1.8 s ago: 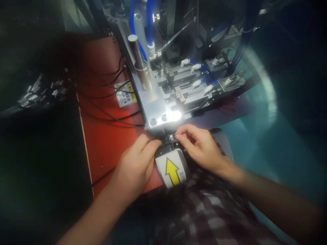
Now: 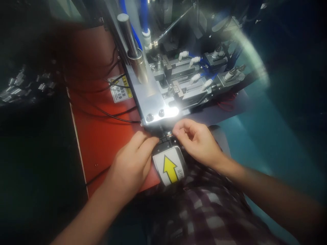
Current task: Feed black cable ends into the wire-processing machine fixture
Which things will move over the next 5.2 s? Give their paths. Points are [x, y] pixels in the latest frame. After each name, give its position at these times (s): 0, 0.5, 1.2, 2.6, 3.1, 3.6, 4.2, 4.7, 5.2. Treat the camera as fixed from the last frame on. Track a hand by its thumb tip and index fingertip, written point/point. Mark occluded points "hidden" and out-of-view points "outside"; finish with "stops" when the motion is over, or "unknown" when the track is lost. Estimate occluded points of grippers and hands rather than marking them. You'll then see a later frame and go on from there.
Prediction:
thin black cable: [160, 140] [160, 139] [160, 139] [160, 139] [156, 141] stops
left hand: [150, 146]/[159, 141] [150, 146]/[159, 141] [149, 147]/[158, 142] [151, 146]/[160, 141] [141, 149]/[152, 143] [142, 148]/[153, 144] [138, 149]/[150, 143] [139, 150]/[152, 145] [135, 151]/[151, 144]

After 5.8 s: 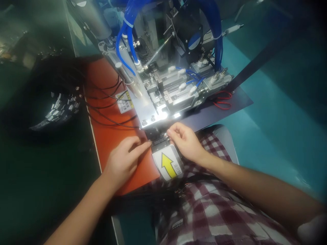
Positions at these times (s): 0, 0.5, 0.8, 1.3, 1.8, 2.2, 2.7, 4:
thin black cable: [153, 142] [142, 147] [143, 147] [143, 146] [142, 147] [143, 149] [121, 128] [94, 184]
left hand: [138, 150]/[149, 144] [123, 158]/[138, 147] [123, 158]/[138, 148] [122, 159]/[138, 147] [121, 159]/[139, 148] [120, 159]/[138, 150] [100, 141]/[109, 136] [63, 223]/[73, 203]
right hand: [167, 130]/[171, 137] [166, 131]/[172, 137] [167, 130]/[171, 136] [171, 126]/[171, 137] [168, 132]/[177, 140] [172, 133]/[171, 138] [207, 153]/[209, 160] [215, 164]/[212, 165]

